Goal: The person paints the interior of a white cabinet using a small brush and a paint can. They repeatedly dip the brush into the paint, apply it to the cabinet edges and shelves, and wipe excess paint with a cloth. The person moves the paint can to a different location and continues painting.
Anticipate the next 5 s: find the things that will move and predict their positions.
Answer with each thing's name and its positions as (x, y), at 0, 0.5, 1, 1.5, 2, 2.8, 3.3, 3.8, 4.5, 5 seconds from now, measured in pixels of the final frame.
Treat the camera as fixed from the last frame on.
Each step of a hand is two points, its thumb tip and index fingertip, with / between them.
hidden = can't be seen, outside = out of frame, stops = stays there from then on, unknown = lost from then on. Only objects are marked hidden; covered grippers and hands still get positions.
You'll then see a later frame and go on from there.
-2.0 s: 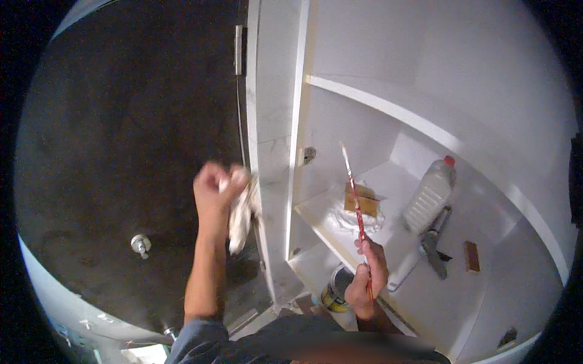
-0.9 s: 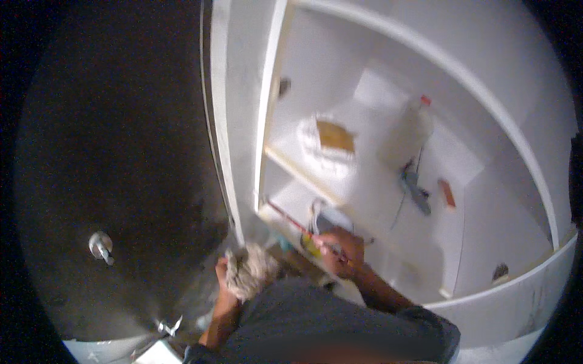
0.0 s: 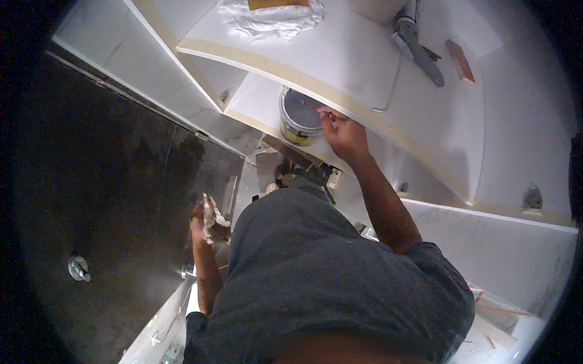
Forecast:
thin red paintbrush: (330, 116) hidden hidden hidden (325, 126) (317, 130) (317, 127) (322, 126) (340, 130) (283, 131)
crumpled off-white rag: (215, 221) (220, 262) (260, 161) (275, 159) (284, 176) (280, 178) (279, 178) (278, 177) (287, 156) (237, 199)
open paint can with yellow label: (302, 116) (302, 116) (302, 116) (301, 117) (309, 129) (304, 130) (302, 129) (302, 126) (301, 109) (288, 119)
left hand: (203, 208)/(208, 204) (202, 251)/(212, 257) (276, 121)/(270, 134) (291, 131)/(281, 140) (293, 143)/(283, 149) (289, 150)/(282, 149) (287, 141)/(284, 149) (288, 143)/(282, 148) (295, 124)/(288, 138) (236, 173)/(237, 176)
right hand: (325, 120)/(324, 112) (312, 109)/(316, 103) (322, 113)/(327, 108) (321, 119)/(322, 112) (320, 129)/(317, 119) (318, 129)/(311, 120) (317, 129)/(310, 119) (322, 129)/(315, 119) (364, 152)/(361, 144) (333, 132)/(330, 133)

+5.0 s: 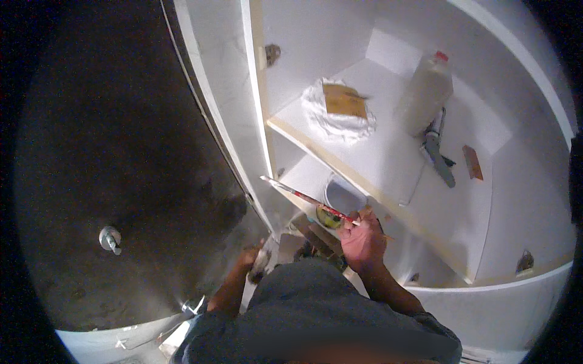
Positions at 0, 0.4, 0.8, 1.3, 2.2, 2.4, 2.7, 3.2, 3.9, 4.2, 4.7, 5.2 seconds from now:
thin red paintbrush: (328, 209) (326, 65) (325, 17) (318, 20) (317, 20) (324, 23) (308, 24) (308, 27) (309, 36) (308, 40) (307, 36) (304, 41)
crumpled off-white rag: (262, 261) (246, 293) (243, 303) (243, 299) (240, 297) stops
left hand: (269, 238)/(267, 241) (263, 286)/(260, 290) (252, 316)/(246, 317) (233, 309)/(227, 305) (233, 309)/(226, 307) (232, 307)/(224, 305) (231, 315)/(223, 313) (232, 315)/(224, 315) (235, 317)/(227, 317) (236, 317)/(228, 318) (238, 314)/(231, 316) (241, 314)/(233, 316)
right hand: (364, 216)/(361, 217) (344, 96)/(335, 62) (330, 33)/(323, 6) (321, 33)/(315, 10) (320, 34)/(315, 10) (327, 36)/(321, 13) (313, 38)/(306, 14) (312, 41)/(306, 20) (312, 48)/(305, 27) (315, 58)/(309, 34) (307, 56)/(305, 31) (305, 65)/(303, 39)

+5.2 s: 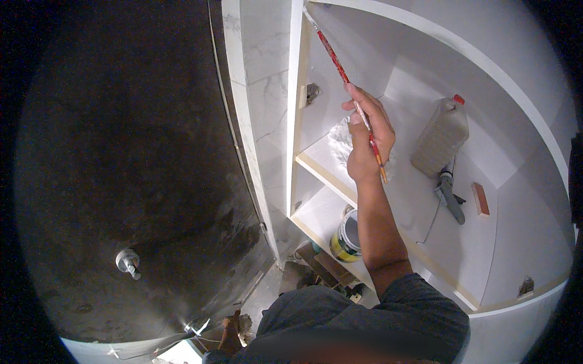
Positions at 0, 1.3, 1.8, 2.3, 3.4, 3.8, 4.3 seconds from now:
thin red paintbrush: (352, 89) (345, 111) (349, 108) (342, 107) (337, 115) (336, 118) (336, 121)
left hand: (248, 339)/(240, 341) (253, 332)/(247, 337) (253, 328)/(248, 334) (252, 326)/(248, 332) (247, 321)/(245, 329) (246, 319)/(245, 326) (243, 316)/(243, 324)
right hand: (351, 113)/(351, 87) (347, 133)/(343, 106) (352, 132)/(350, 106) (342, 130)/(341, 105) (337, 139)/(334, 116) (335, 142)/(333, 119) (335, 146)/(333, 124)

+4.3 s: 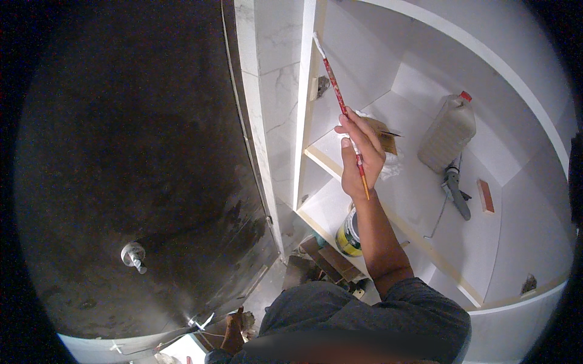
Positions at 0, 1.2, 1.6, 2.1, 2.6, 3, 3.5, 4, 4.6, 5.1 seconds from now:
thin red paintbrush: (345, 114) (337, 122) (336, 125) (335, 130) (333, 137) (333, 140) (366, 138) (402, 87) (389, 62) (375, 54)
crumpled off-white rag: (248, 321) (248, 323) (247, 324) (247, 324) (247, 325) (248, 325) (248, 324) (254, 319) (267, 329) (268, 331)
left hand: (248, 310)/(248, 318) (238, 309)/(241, 317) (238, 307)/(240, 316) (240, 308)/(244, 316) (238, 309)/(244, 317) (237, 308)/(244, 317) (237, 309)/(246, 317) (244, 307)/(253, 314) (259, 314)/(260, 325) (260, 315)/(261, 327)
right hand: (344, 139)/(342, 117) (338, 148)/(333, 128) (338, 151)/(331, 131) (337, 155)/(330, 138) (335, 162)/(327, 144) (336, 167)/(327, 148) (368, 167)/(367, 152) (410, 88)/(402, 84) (391, 58)/(386, 52) (382, 51)/(378, 45)

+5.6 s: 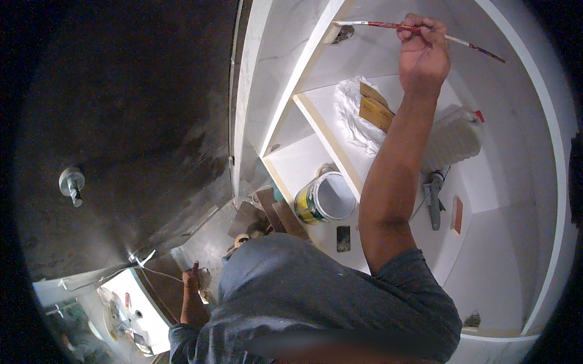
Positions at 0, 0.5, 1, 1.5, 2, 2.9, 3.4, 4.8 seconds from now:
thin red paintbrush: (421, 30) (420, 28) (427, 32) (423, 26) (439, 67) (414, 142) (416, 144) (409, 138)
crumpled off-white rag: (203, 281) (202, 280) (202, 280) (203, 279) (197, 233) hidden hidden hidden
left hand: (205, 270)/(194, 269) (195, 261)/(194, 274) (196, 261)/(194, 274) (196, 257)/(198, 267) (184, 213)/(191, 209) unknown
right hand: (428, 32)/(426, 22) (429, 29)/(428, 21) (437, 36)/(438, 27) (432, 30)/(432, 23) (443, 63)/(444, 63) (406, 138)/(410, 137) (410, 144)/(416, 140) (402, 141)/(408, 136)

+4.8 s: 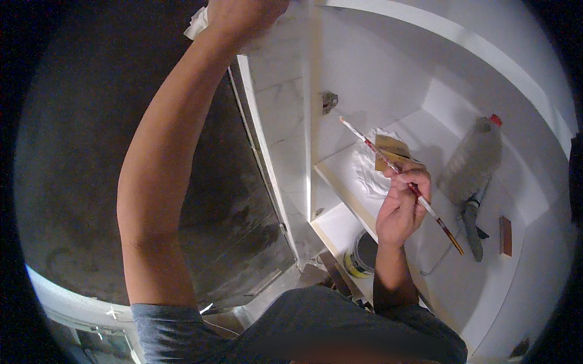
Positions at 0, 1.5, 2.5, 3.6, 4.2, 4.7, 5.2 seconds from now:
thin red paintbrush: (405, 180) (410, 182) (412, 180) (413, 179) (413, 180) (414, 180) (419, 180)
crumpled off-white rag: (198, 24) (193, 24) (197, 29) (204, 46) (207, 56) (212, 74) (222, 98)
left hand: outside outside outside (295, 18)/(298, 5) (296, 32)/(299, 21) (292, 57)/(297, 44) (291, 94)/(298, 84)
right hand: (400, 185)/(403, 179) (406, 185)/(408, 180) (406, 185)/(409, 178) (409, 183)/(412, 176) (411, 183)/(413, 176) (410, 183)/(414, 175) (411, 176)/(413, 170)

